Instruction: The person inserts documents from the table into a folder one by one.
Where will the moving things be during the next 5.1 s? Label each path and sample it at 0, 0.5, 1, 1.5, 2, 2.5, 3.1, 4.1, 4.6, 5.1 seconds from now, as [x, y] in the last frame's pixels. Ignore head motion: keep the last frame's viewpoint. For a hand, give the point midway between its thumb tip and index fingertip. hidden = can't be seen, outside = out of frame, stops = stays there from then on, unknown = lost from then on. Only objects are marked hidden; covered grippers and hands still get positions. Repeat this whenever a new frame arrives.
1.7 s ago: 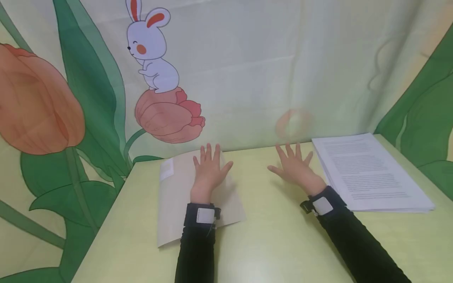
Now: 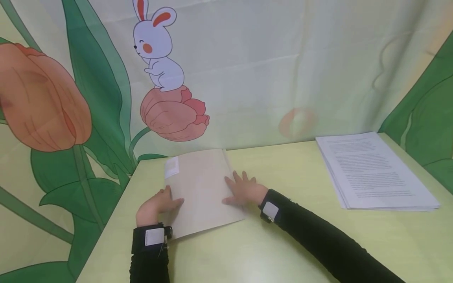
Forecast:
beige folder with metal clip: [202, 193] [203, 193] [206, 194] [213, 195] [229, 194] [244, 191] [259, 191] [277, 193] stops
left hand: [175, 191] [176, 193] [180, 195] [189, 195] [205, 193] [220, 191] [234, 190] [253, 194] [261, 201] [274, 216]

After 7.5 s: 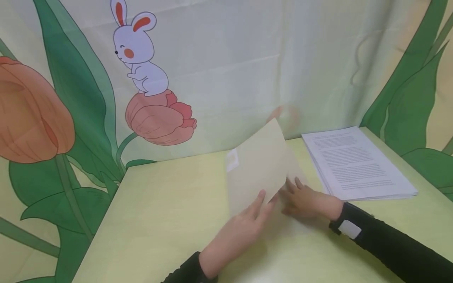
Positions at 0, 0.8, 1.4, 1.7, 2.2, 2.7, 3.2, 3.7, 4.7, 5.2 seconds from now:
beige folder with metal clip: [260, 186] [245, 192] [232, 193] stops
left hand: [264, 205] [211, 195] [181, 191] [187, 198] [198, 202] [210, 202] [224, 205] [230, 207] [233, 208] unknown

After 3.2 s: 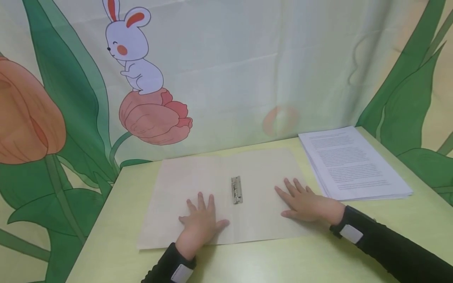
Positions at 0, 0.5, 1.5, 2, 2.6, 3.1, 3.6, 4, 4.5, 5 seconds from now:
left hand: [220, 206] [227, 208] [230, 208] unknown

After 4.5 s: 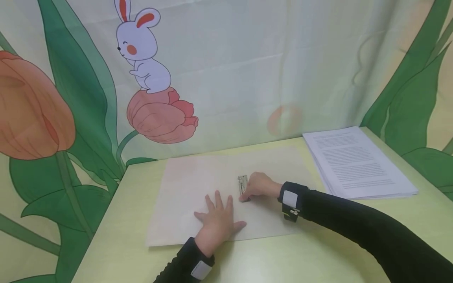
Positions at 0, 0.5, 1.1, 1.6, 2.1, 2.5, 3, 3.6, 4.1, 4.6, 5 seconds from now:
right hand: [245, 197] [245, 197] [246, 197] [246, 197] [247, 195] [246, 194] [243, 191] [238, 188] [236, 186] [235, 182] [235, 178]

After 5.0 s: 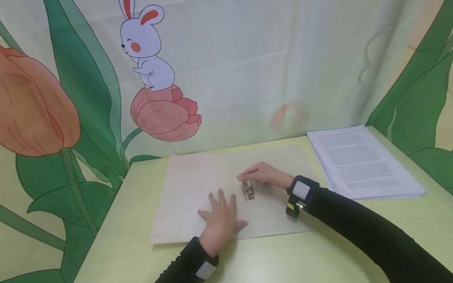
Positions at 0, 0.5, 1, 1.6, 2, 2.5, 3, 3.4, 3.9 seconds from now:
right hand: [238, 177] [237, 173] [238, 169] [237, 166] [238, 165] [239, 165] stops

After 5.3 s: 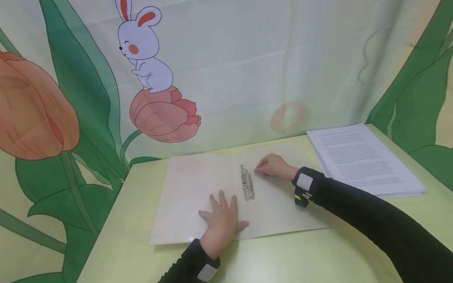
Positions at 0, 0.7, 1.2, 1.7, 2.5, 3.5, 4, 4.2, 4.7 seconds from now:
right hand: [255, 170] [275, 175] [294, 173] [316, 165] [347, 160] [387, 160] stops

